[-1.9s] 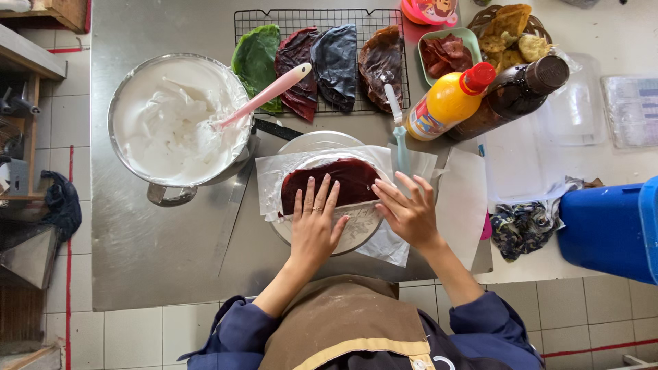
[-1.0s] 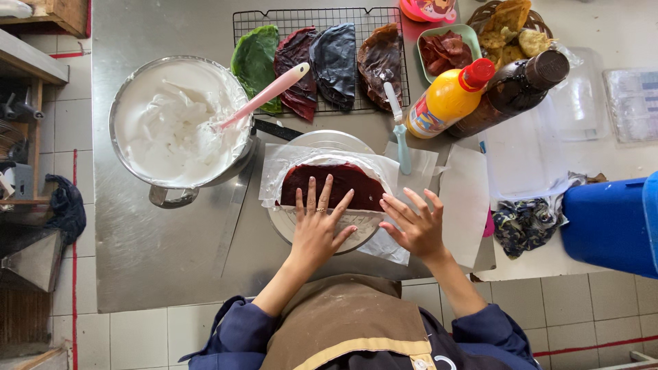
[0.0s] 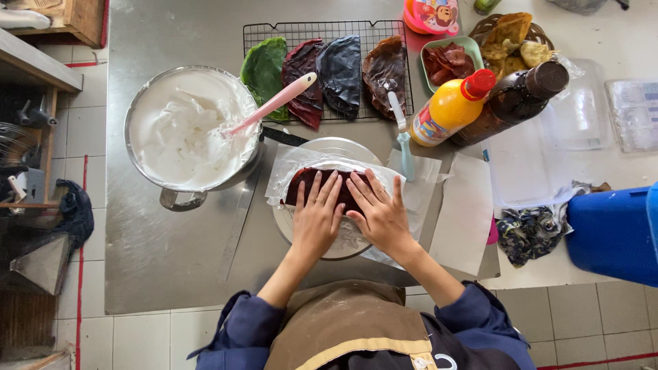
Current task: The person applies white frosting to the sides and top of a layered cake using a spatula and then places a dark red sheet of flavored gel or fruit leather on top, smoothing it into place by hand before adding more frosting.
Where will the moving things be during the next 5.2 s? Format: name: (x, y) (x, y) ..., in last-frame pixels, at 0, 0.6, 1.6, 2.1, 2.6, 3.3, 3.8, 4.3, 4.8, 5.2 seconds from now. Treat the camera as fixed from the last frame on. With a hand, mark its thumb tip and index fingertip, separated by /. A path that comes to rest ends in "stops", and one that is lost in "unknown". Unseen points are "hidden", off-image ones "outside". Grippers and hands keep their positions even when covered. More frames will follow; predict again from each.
pink silicone spatula: (267, 108) (267, 108) (267, 108) (267, 108) (267, 108) (263, 111) (243, 134) (315, 145) (378, 188) (416, 162)
left hand: (344, 206)/(340, 177) (316, 203)/(302, 174) (311, 219)/(295, 192) (344, 217)/(329, 181) (277, 202)/(239, 181) (224, 188)/(158, 181) (224, 190)/(156, 183) (219, 189)/(143, 205) (269, 219)/(285, 215) (273, 220)/(288, 217)
right hand: (348, 211)/(351, 182) (334, 197)/(339, 164) (359, 182)/(356, 150) (350, 216)/(352, 182) (300, 122)/(287, 95) (270, 108)/(278, 92) (271, 135)/(284, 126) (358, 150)/(361, 146) (413, 197)/(407, 189) (460, 178)/(461, 172)

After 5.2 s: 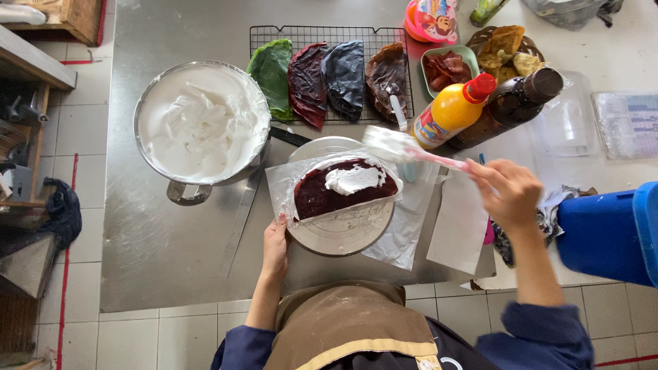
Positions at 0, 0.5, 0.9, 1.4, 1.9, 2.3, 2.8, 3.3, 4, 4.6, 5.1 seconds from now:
pink silicone spatula: (427, 156) (255, 122) (276, 118) stops
offset spatula with light blue handle: (403, 125) (403, 125) (411, 118) (412, 139) (387, 189) (387, 186) (362, 237) (380, 210) (367, 204) (353, 231) (360, 207)
left hand: (281, 215)/(295, 211) (282, 214)/(296, 211) (283, 216)/(296, 212) (287, 221)/(297, 213) (294, 233)/(304, 224) (303, 239)/(314, 236) (309, 244)/(318, 242) (307, 242)/(308, 233) (307, 240)/(304, 226) (304, 235)/(302, 222) (309, 239)/(307, 226)
right hand: (469, 171)/(470, 166) (272, 116)/(281, 109) (402, 132)/(403, 131) (407, 161)/(417, 156) (391, 202)/(389, 185) (391, 204)/(385, 191) (377, 233)/(372, 223) (383, 219)/(379, 211) (377, 215)/(375, 209) (370, 236)/(365, 230) (369, 222)/(364, 212)

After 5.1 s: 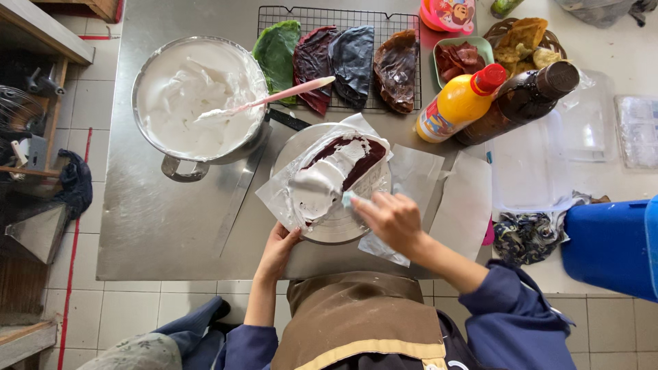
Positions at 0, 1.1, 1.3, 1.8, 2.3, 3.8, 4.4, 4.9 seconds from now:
offset spatula with light blue handle: (342, 196) (354, 185) (342, 201) (357, 171) (355, 168) (358, 178) (337, 194) (344, 214)
left hand: (299, 228)/(299, 215) (323, 244)/(323, 232) (327, 245)/(326, 229) (327, 245)/(323, 226) (333, 246)/(327, 227) (332, 247)/(326, 229) (321, 243)/(318, 227) (308, 237)/(310, 232)
right hand: (357, 214)/(352, 203) (365, 199)/(364, 191) (361, 206)/(360, 199) (365, 184)/(365, 179) (369, 185)/(371, 179) (377, 185)/(379, 182) (355, 201)/(360, 198) (365, 216)/(366, 211)

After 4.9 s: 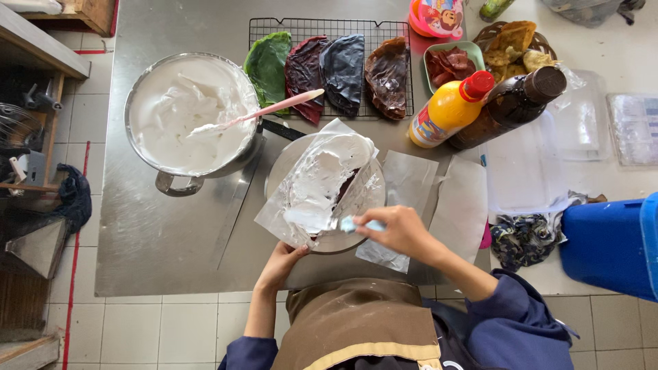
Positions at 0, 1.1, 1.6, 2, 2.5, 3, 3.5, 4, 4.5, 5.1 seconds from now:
offset spatula with light blue handle: (340, 223) (376, 196) (367, 202) (362, 206) (350, 209) (360, 183) (341, 205) (338, 220) (347, 173) (365, 168)
left hand: (306, 245)/(308, 240) (297, 240)/(304, 235) (296, 239)/(301, 233) (295, 238)/(301, 230) (293, 236)/(299, 227) (295, 237)/(302, 231) (293, 235)/(300, 229) (293, 236)/(300, 230) (303, 245)/(309, 246) (317, 248)/(323, 242)
right hand: (362, 225)/(362, 220) (387, 208)/(392, 205) (382, 213)/(386, 210) (378, 216)/(382, 212) (364, 220)/(369, 220) (369, 196)/(374, 198) (358, 208)/(359, 204) (356, 221)/(355, 215) (358, 190)/(363, 185) (369, 184)/(375, 180)

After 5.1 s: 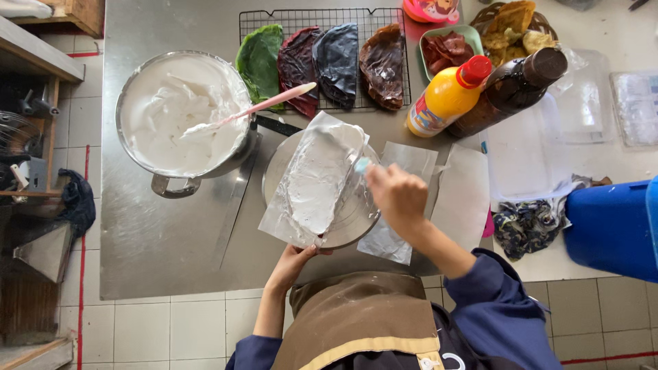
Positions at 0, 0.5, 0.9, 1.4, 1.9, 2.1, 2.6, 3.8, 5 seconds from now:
offset spatula with light blue handle: (360, 164) (360, 163) (343, 206) (376, 180) (385, 178) (346, 217) (335, 225) (300, 215) hidden
left hand: (316, 246)/(322, 240) (314, 244)/(320, 242) (315, 245)/(322, 240) (298, 240)/(306, 242) (292, 236)/(302, 236) (292, 236)/(301, 234) (290, 235)/(300, 233) (284, 239)/(303, 227) (285, 239)/(296, 238)
right hand: (365, 180)/(371, 177) (372, 172)/(378, 169) (362, 208)/(364, 204) (385, 192)/(390, 188) (396, 190)/(403, 186) (364, 227)/(368, 221) (354, 227)/(357, 221) (327, 209)/(323, 204) (282, 210)/(287, 209)

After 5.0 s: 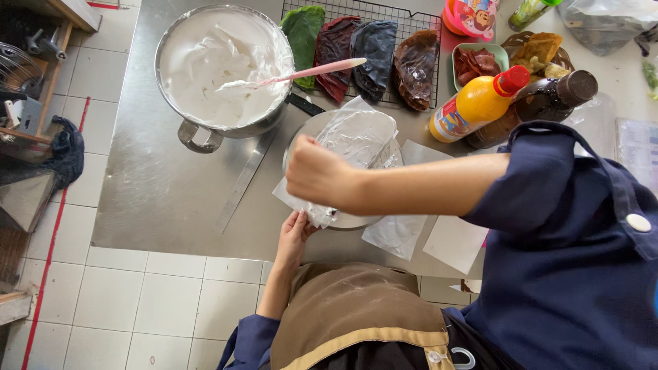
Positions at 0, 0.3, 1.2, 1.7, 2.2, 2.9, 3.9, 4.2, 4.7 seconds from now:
offset spatula with light blue handle: hidden hidden hidden hidden (385, 87) (444, 122) (419, 166) (382, 188) (389, 178)
half-round layered cake on plastic sheet: (350, 149) (344, 133) (341, 160) (344, 154) (344, 154) (348, 157) stops
round metal cake turntable: (344, 170) (343, 184) (341, 166) (343, 164) stops
left hand: (302, 212)/(312, 214) (306, 214)/(316, 218) (312, 214)/(324, 219) (312, 215)/(324, 219) (312, 213)/(324, 219) (303, 206)/(312, 209) (298, 201)/(310, 202) stops
right hand: (320, 175)/(327, 174) (317, 148)/(320, 148) (324, 95)/(323, 93) (347, 70)/(349, 69) (388, 71)/(386, 61) (473, 127)/(478, 113) (426, 183)/(433, 178) (400, 201)/(403, 195) (402, 191)/(405, 187)

